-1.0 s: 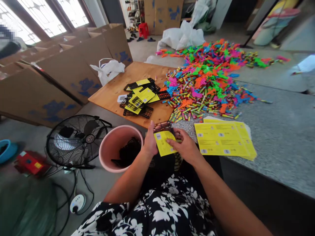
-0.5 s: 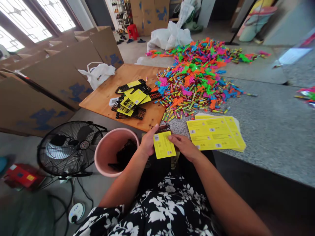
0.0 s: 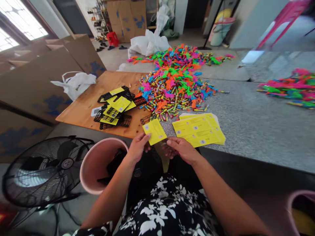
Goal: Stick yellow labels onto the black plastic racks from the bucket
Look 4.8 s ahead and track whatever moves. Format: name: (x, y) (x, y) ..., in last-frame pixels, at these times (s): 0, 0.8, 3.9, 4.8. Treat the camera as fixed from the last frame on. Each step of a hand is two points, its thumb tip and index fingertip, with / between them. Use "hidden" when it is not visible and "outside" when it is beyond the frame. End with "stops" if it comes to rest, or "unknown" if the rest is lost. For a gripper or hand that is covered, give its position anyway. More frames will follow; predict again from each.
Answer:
black plastic rack with yellow label: (156, 133) (127, 102) stops
sheet of yellow labels: (197, 130) (173, 139) (178, 129) (178, 129)
black plastic rack: hidden hidden (95, 154) (141, 139)
yellow label: hidden hidden (152, 146) (154, 137)
left hand: (150, 132)/(150, 133) (162, 131)/(169, 137) (93, 153)/(97, 146) (137, 133)/(139, 133)
right hand: (167, 141)/(164, 142) (178, 160)/(170, 152) (160, 148)/(161, 147) (165, 142)/(164, 140)

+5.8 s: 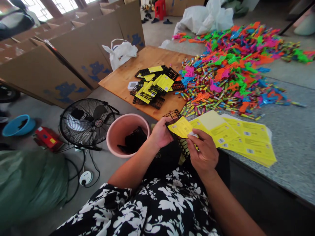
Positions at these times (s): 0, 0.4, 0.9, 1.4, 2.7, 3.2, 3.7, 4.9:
sheet of yellow labels: (213, 128) (213, 128) (213, 128) (213, 128) (213, 128) (216, 127) (196, 139) (200, 141)
black plastic rack: (177, 128) (177, 128) (178, 129) (178, 131) (179, 132) (163, 112) stops
yellow label: (181, 127) (180, 130) (180, 132) (178, 131) (180, 135) (163, 112) stops
left hand: (172, 120)/(181, 119) (172, 119)/(181, 119) (171, 119)/(180, 119) (169, 116)/(178, 117) (179, 139)/(178, 129) (180, 118)/(177, 119) (187, 120)/(191, 126) (201, 133)/(199, 128)
right hand: (189, 140)/(187, 136) (188, 142)/(186, 138) (187, 144)/(185, 139) (184, 147)/(184, 144) (205, 127)/(191, 133) (212, 144)/(207, 137) (205, 161)/(198, 158) (220, 135)/(215, 136)

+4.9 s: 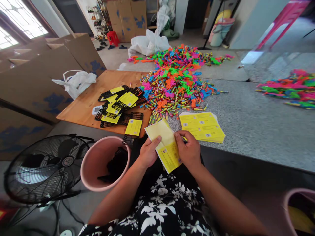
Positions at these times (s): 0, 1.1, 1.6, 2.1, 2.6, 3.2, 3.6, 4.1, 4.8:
sheet of yellow labels: (165, 144) (154, 168) stops
black plastic rack: hidden hidden hidden (89, 164) (127, 133) (144, 128) (145, 128) (141, 132) (138, 129)
yellow label: hidden hidden hidden (163, 142) (152, 127) (162, 119) (159, 121) (154, 133) (169, 130)
left hand: (161, 138)/(162, 133) (119, 151)/(121, 148) (123, 174)/(117, 171) (89, 165)/(91, 165) (117, 133)/(136, 130) (147, 128)/(151, 124) (140, 128)/(148, 121) (137, 130)/(148, 124) (131, 126)/(138, 123)

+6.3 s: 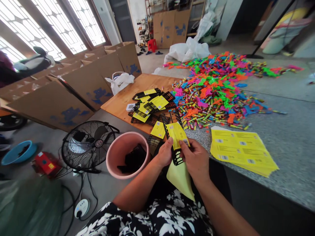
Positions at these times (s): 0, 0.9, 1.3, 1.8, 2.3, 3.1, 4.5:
sheet of yellow labels: (181, 178) (181, 178) (181, 178) (181, 178) (181, 178) (182, 161) (200, 179)
black plastic rack: (175, 136) (176, 140) (181, 146) (179, 140) (183, 143) (159, 102) (159, 102)
yellow label: (177, 134) (176, 137) (181, 144) (180, 136) (184, 142) (159, 101) (159, 101)
left hand: (173, 137)/(183, 139) (172, 145)/(181, 136) (177, 140)/(194, 147) (173, 133)/(183, 135) (163, 130)/(172, 137) (163, 156)/(165, 156) (191, 162)/(193, 165)
right hand: (180, 141)/(180, 141) (184, 139)/(191, 134) (201, 126)/(190, 138) (190, 154)/(185, 141) (195, 153)/(193, 153) (208, 159)/(202, 157) (200, 155)/(193, 153)

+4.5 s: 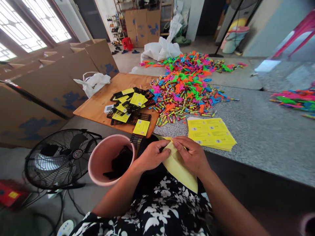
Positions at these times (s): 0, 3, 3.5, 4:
sheet of yellow labels: (180, 165) (170, 120) stops

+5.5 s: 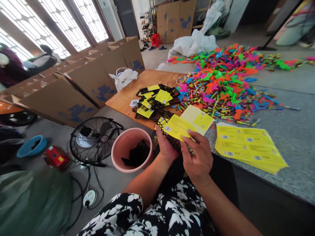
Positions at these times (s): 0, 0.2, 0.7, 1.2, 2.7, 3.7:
left hand: (157, 125)/(177, 119) (157, 125)/(178, 119) (156, 125)/(177, 118) (161, 125)/(178, 118) (157, 124)/(178, 118) (153, 120)/(175, 113)

